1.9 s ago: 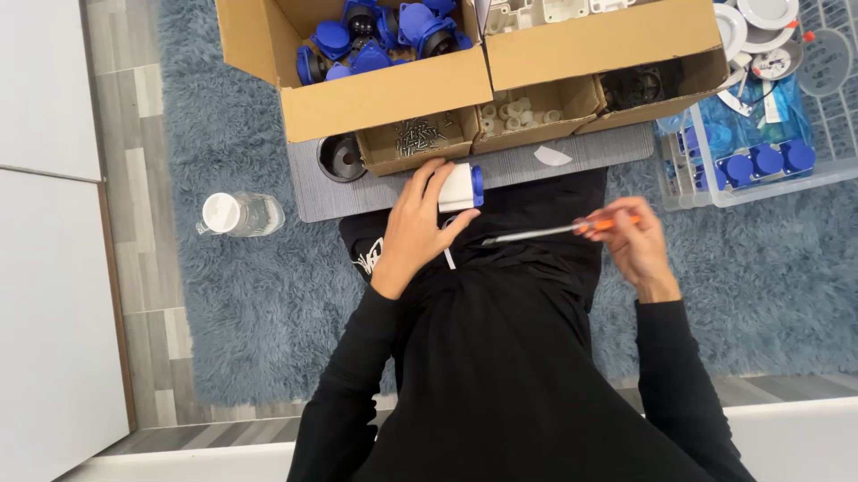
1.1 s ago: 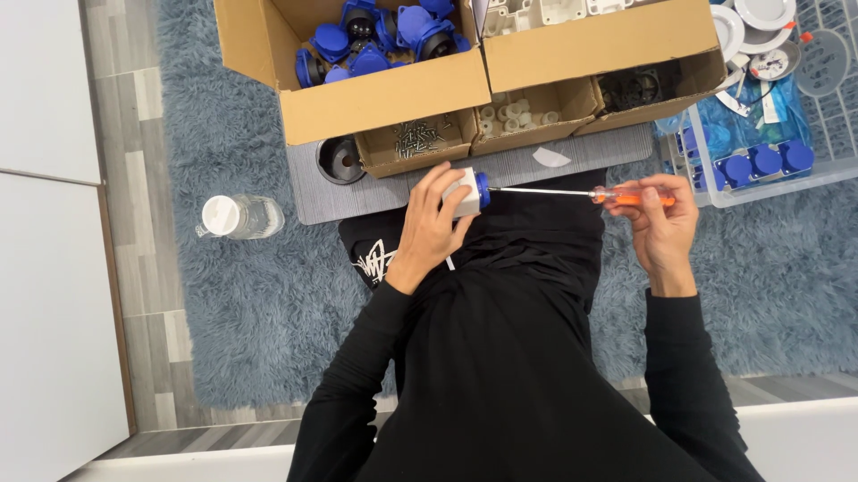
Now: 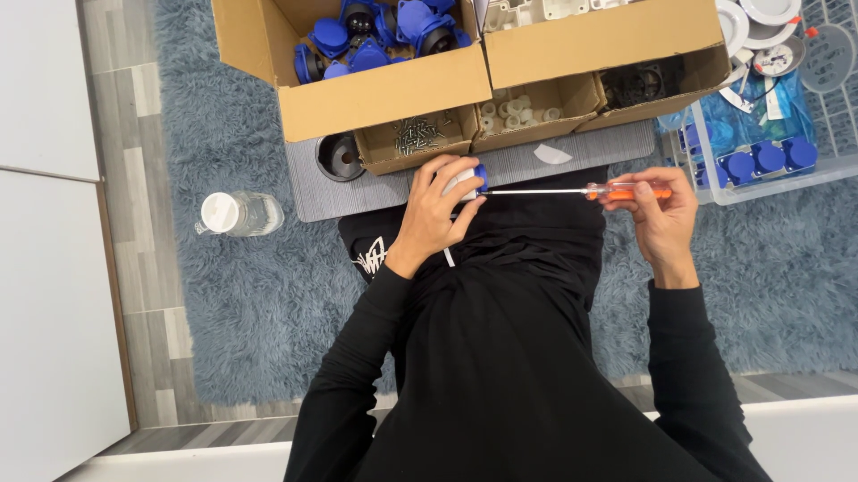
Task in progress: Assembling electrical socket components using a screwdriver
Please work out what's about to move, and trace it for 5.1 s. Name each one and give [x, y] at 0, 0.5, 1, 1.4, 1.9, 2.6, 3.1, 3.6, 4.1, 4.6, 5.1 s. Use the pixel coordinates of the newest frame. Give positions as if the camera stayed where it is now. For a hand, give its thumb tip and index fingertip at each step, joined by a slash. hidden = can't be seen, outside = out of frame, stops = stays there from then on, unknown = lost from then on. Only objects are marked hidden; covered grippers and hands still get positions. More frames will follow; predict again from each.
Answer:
right hand: [644, 183]/[642, 175] [628, 180]/[624, 180] [615, 205]/[619, 182] [617, 192]/[616, 184] [616, 182]/[609, 189] [616, 180]/[607, 190] [609, 199]/[608, 178] [615, 198]/[620, 182] [618, 189]/[616, 182] [617, 185]/[611, 183] [621, 174]/[605, 183]

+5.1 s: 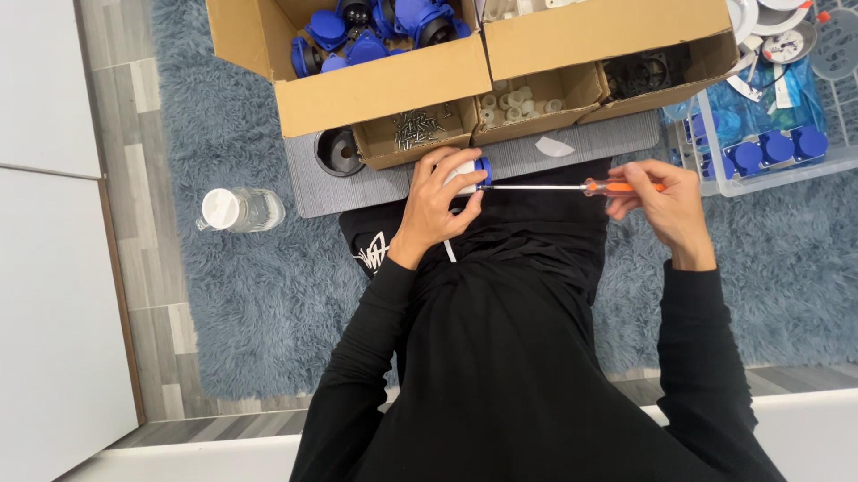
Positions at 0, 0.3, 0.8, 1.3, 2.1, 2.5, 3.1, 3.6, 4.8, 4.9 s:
orange-handled screwdriver: [581, 187] [583, 182] [581, 186] [580, 185] [583, 183] [582, 184] [587, 183] [592, 184] [604, 168] [604, 169]
left hand: [481, 188]/[483, 177] [480, 187]/[483, 177] [476, 187]/[482, 177] [475, 189]/[483, 178] [477, 187]/[482, 179] [478, 188]/[482, 179] [479, 187]/[481, 178] [481, 184]/[483, 181] [490, 197]/[471, 157] [487, 195]/[466, 154]
right hand: [625, 166]/[609, 175] [622, 183]/[622, 173] [622, 175]/[616, 173] [624, 170]/[610, 174] [618, 194]/[626, 182] [620, 185]/[612, 169] [621, 196]/[629, 188] [628, 198]/[639, 190] [669, 163]/[665, 158] [668, 165]/[664, 161]

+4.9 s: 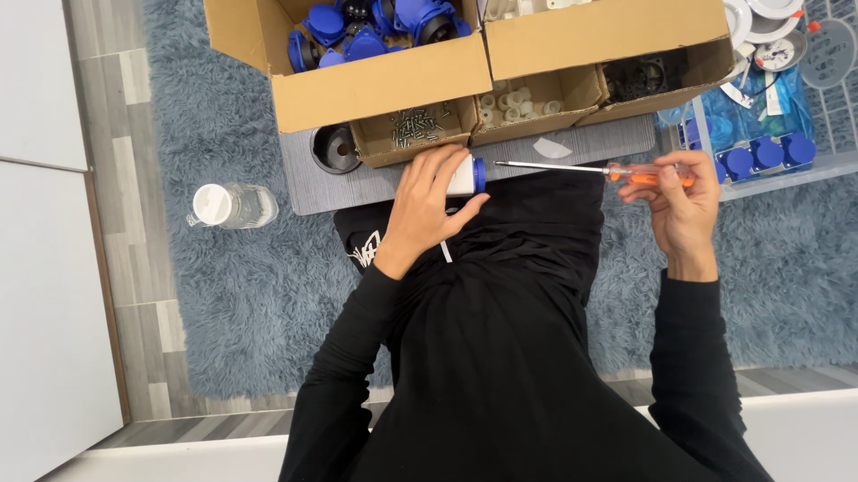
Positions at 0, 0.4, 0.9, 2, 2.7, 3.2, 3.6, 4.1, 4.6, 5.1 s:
orange-handled screwdriver: [602, 170] [597, 175] [586, 183] [578, 184] stops
left hand: [486, 193]/[466, 152] [480, 193]/[471, 162] [481, 199]/[465, 187] [481, 193]/[485, 172] stops
right hand: [665, 167]/[661, 163] [659, 170]/[656, 169] [643, 175]/[638, 172] [636, 172]/[627, 168] [615, 194]/[617, 178] [615, 173]/[608, 184] [621, 188]/[621, 177] [619, 173]/[612, 164] [614, 188]/[612, 165] [621, 181]/[618, 171]

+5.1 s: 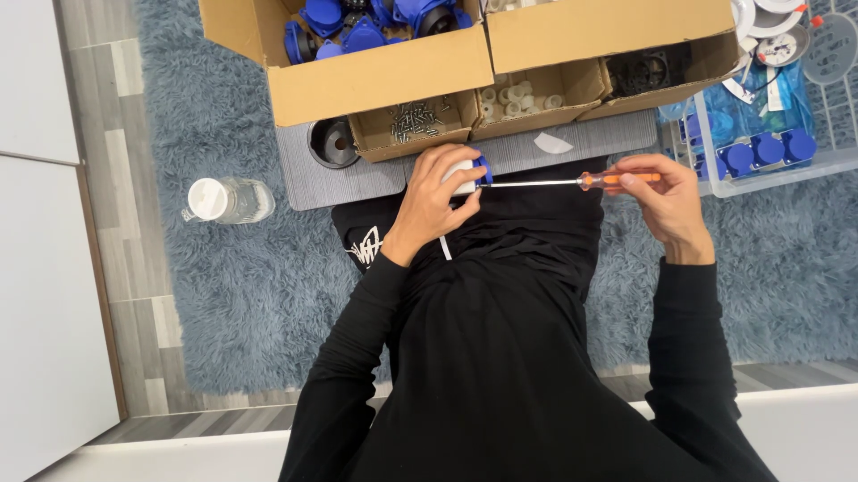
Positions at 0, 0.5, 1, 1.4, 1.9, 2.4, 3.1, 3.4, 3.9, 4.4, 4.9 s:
orange-handled screwdriver: [576, 182] [573, 185] [575, 179] [576, 181] [576, 181] [576, 180] [578, 181] [584, 181] [589, 177] [587, 159] [565, 146]
left hand: [479, 187]/[482, 172] [479, 187]/[485, 170] [479, 187]/[485, 170] [480, 187]/[486, 169] [478, 187]/[483, 171] [476, 192]/[484, 172] [479, 190]/[486, 174] [484, 183]/[482, 175] [484, 180]/[485, 177] [412, 129]/[412, 130] [451, 176]/[438, 178]
right hand: [623, 178]/[620, 168] [623, 163]/[609, 169] [619, 181]/[622, 161] [621, 169]/[618, 164] [623, 169]/[605, 165] [617, 178]/[622, 165] [620, 175]/[626, 163] [629, 185]/[632, 175] [634, 180]/[634, 170] [629, 163]/[633, 149] [594, 154]/[598, 146]

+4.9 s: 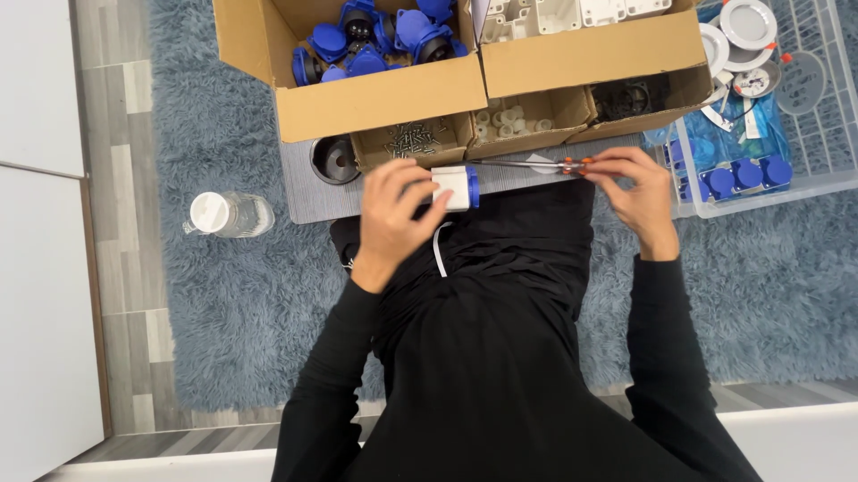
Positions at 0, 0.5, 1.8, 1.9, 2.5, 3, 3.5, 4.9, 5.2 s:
orange-handled screwdriver: [555, 165] [550, 161] [550, 161] [550, 161] [550, 161] [550, 161] [550, 161] [556, 182] [518, 208]
blue and black socket insert: [473, 186] [472, 186] [495, 206] [496, 212] [476, 243] [477, 256] [414, 234] [423, 236] [425, 232]
left hand: [447, 190]/[435, 191] [471, 207]/[462, 186] [463, 209]/[457, 193] [462, 214]/[456, 202] [453, 238]/[466, 213] [471, 261]/[480, 238] [407, 250]/[398, 215] [432, 275]/[412, 270] [456, 267]/[407, 216]
right hand: [583, 173]/[586, 166] [559, 178]/[564, 176] [484, 225]/[513, 171] [485, 232]/[506, 178] [472, 257]/[481, 219] [491, 256]/[492, 252] [650, 163]/[645, 181] [565, 182]/[545, 177] [526, 225]/[518, 203]

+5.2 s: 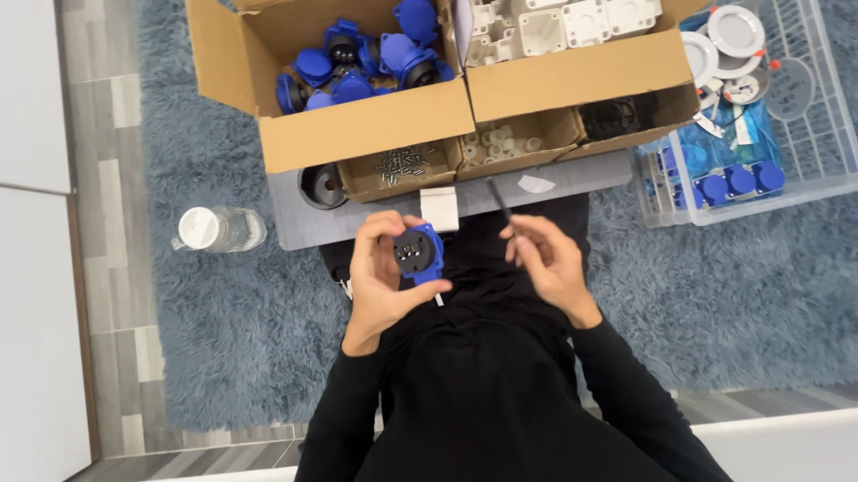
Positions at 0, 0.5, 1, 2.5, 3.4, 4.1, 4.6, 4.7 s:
orange-handled screwdriver: [512, 224] [511, 253] [520, 243] [512, 263] [504, 257] [510, 251] stops
blue and black socket insert: [417, 253] [423, 240] [433, 235] [419, 240] [432, 244] [411, 241] [426, 239] [427, 239]
left hand: [450, 287]/[399, 236] [467, 245]/[419, 218] [460, 233]/[440, 212] [445, 233]/[434, 220] [450, 243]/[449, 225] [431, 227]/[425, 219] [448, 235]/[440, 221] [449, 236]/[441, 220]
right hand: [520, 240]/[512, 218] [505, 256]/[490, 240] [514, 243]/[495, 235] [498, 261]/[482, 248] [492, 258]/[475, 251] [499, 250]/[487, 245] [489, 254]/[481, 252] [490, 252]/[485, 247]

